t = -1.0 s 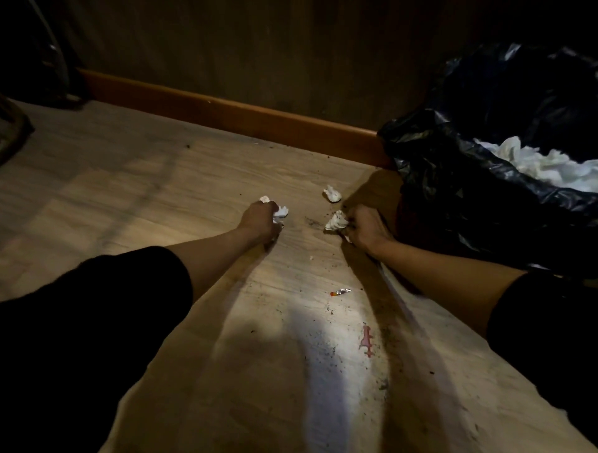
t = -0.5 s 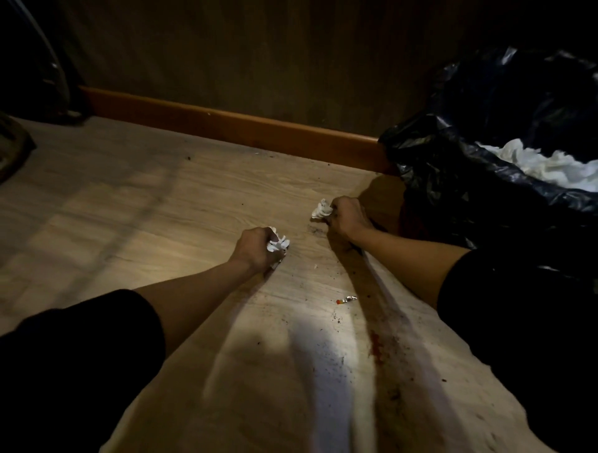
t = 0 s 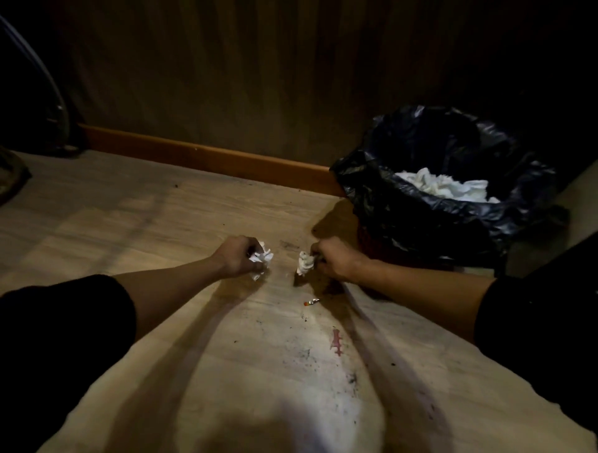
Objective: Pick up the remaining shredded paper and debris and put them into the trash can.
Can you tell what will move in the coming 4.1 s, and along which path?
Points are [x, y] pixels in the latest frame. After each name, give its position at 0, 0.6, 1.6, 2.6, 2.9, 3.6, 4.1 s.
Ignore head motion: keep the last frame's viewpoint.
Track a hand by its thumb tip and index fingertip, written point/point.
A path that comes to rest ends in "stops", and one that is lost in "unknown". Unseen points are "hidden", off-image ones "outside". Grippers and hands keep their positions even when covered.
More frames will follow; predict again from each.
crumpled white tissue: [262, 256] [399, 139] hidden hidden hidden hidden hidden
crumpled off-white tissue: [305, 263] [442, 133] hidden hidden hidden hidden hidden
silver and orange foil wrapper: [311, 302] [311, 302] [311, 302] hidden hidden [356, 215] [429, 164]
red paper scrap: [336, 342] [336, 342] [336, 342] [339, 347] [351, 327] [405, 243] [466, 172]
left hand: [264, 268]/[259, 254] [407, 165]/[397, 138] [318, 278]/[315, 279] [304, 307]/[307, 308] [302, 300]/[301, 296] [366, 220]/[354, 220] [422, 163]/[417, 161]
right hand: [319, 263]/[314, 259] [447, 153]/[451, 142] [381, 304]/[381, 300] [342, 345]/[350, 334] [364, 332]/[360, 331] [421, 238]/[421, 236] [487, 171]/[488, 173]

